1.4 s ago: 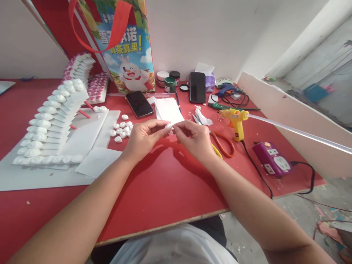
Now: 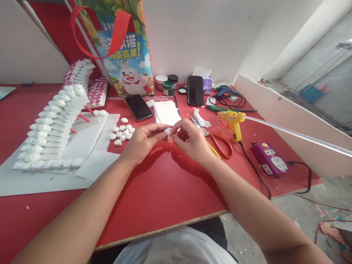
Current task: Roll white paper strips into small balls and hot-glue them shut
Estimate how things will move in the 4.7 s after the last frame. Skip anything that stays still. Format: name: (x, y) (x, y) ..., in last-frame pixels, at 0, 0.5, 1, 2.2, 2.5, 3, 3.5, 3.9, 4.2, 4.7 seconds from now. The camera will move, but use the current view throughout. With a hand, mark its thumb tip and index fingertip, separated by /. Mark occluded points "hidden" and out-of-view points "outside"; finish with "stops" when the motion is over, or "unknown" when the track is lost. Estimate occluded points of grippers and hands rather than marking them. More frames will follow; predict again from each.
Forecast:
yellow hot glue gun: (233, 120) (233, 120) (233, 120) (237, 121) (239, 121) (208, 137) (205, 136) (205, 138) (206, 135) (207, 139)

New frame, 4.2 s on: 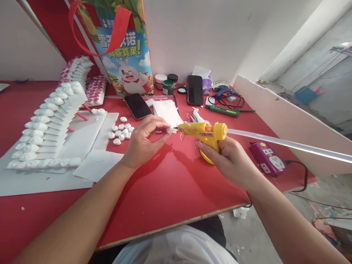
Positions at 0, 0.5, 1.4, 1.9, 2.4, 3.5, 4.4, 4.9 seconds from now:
small white paper ball: (171, 131) (166, 127) (168, 127) (161, 119) (162, 121) (168, 125) stops
yellow hot glue gun: (207, 134) (209, 138) (234, 121) stops
left hand: (171, 134)/(172, 129) (169, 130)/(168, 126) (171, 131)/(167, 127) (166, 122)/(159, 118) (170, 127)/(161, 121) (171, 130)/(167, 124) (172, 132)/(168, 126) (170, 131)/(171, 127)
right hand: (198, 144)/(218, 157) (200, 147)/(219, 158) (231, 140)/(237, 129) (170, 121)/(159, 116) (172, 129)/(161, 120) (171, 127)/(167, 124) (169, 129)/(168, 128) (170, 126)/(170, 127)

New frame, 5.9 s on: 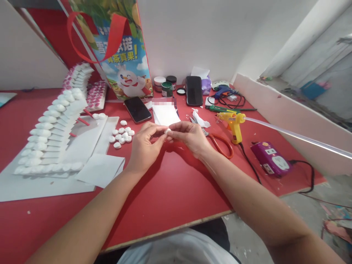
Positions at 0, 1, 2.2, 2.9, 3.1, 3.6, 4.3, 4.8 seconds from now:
small white paper ball: (167, 131) (165, 129) hidden hidden hidden (163, 127) stops
scissors with yellow and red handles: (212, 140) (206, 140) (180, 138) (181, 141) (182, 141) (183, 140) (192, 132) (189, 133)
left hand: (167, 133)/(170, 129) (164, 130)/(163, 124) (163, 129)/(158, 127) (164, 130)/(162, 127) (164, 129)/(163, 126) (164, 129)/(160, 125) (160, 127)/(161, 125) (163, 129)/(161, 123)
right hand: (167, 133)/(170, 130) (212, 149)/(215, 145) (168, 144)/(179, 134) (168, 147)/(179, 137) (169, 146)/(180, 137) (173, 141)/(180, 136) (180, 132)/(188, 128) (174, 140)/(184, 126)

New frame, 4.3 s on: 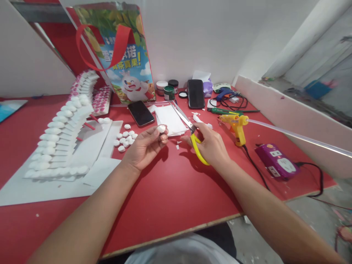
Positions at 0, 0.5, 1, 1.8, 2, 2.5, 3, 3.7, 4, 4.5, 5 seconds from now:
small white paper ball: (162, 128) (164, 129) (164, 130) (165, 132) (164, 131) (166, 129) (170, 136) (172, 135) (171, 135) (168, 135) (165, 135)
scissors with yellow and red handles: (195, 135) (192, 137) (186, 143) (186, 143) (186, 143) (203, 127) (207, 135) (214, 138) stops
left hand: (163, 130)/(164, 129) (166, 132)/(164, 126) (168, 133)/(165, 127) (167, 132)/(165, 131) (166, 132)/(163, 129) (167, 133)/(166, 124) (177, 138)/(172, 134) (173, 139)/(173, 133) (171, 137)/(172, 135) (173, 144)/(179, 138) (164, 137)/(166, 136)
right hand: (183, 135)/(191, 131) (177, 144)/(187, 129) (171, 152)/(181, 135) (174, 149)/(183, 138) (176, 147)/(183, 138) (190, 128)/(200, 123) (199, 137)/(207, 132) (172, 138)/(174, 138) (166, 137)/(170, 142) (171, 140)/(176, 146) (180, 122)/(180, 132)

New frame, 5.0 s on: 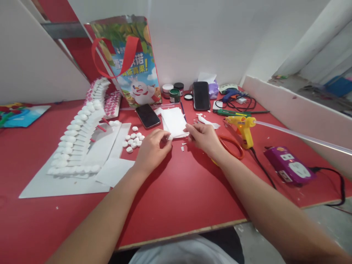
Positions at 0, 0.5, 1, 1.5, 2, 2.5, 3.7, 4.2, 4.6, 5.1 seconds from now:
small white paper ball: (170, 137) (148, 132) hidden hidden hidden hidden (142, 134) stops
thin white paper sheet: (175, 122) (175, 122) (174, 119) (174, 119) (175, 124) (173, 123) (182, 145) stops
left hand: (170, 139)/(171, 138) (148, 135)/(148, 135) (151, 128)/(151, 128) (162, 133)/(165, 133) (162, 132)/(164, 130) (166, 132)/(167, 131) (173, 135)/(169, 138) (168, 135)/(172, 134) (167, 140)/(174, 139) (168, 129)/(175, 133)
right hand: (185, 124)/(185, 134) (189, 128)/(185, 131) (180, 133)/(176, 133) (180, 137)/(180, 134) (185, 133)/(185, 138) (185, 133)/(184, 136) (180, 139)/(180, 133) (187, 134)/(185, 132) (190, 134)/(189, 133) (189, 134)/(189, 133)

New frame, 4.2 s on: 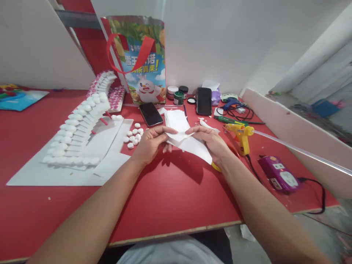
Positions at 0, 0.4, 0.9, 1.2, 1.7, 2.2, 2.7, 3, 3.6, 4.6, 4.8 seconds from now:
thin white paper sheet: (189, 144) (190, 146) (188, 146) (189, 148) (185, 149) (186, 150) (188, 149) (188, 146) (188, 147) (187, 146) (184, 138)
left hand: (172, 135)/(176, 135) (171, 139)/(178, 139) (173, 129)/(179, 134) (180, 136)/(177, 143) (175, 134)/(166, 143) (177, 138)/(169, 146) (175, 138)/(177, 137) (168, 138)/(174, 136) (179, 138)/(179, 136) (172, 134)/(172, 135) (165, 129)/(165, 129)
right hand: (191, 136)/(189, 133) (193, 136)/(193, 135) (192, 136)/(192, 135) (192, 136)/(190, 135) (186, 137)/(182, 138) (185, 135)/(183, 139) (183, 142)/(185, 138) (191, 140)/(187, 136) (187, 140)/(183, 132) (187, 141)/(181, 138) (202, 132)/(197, 132)

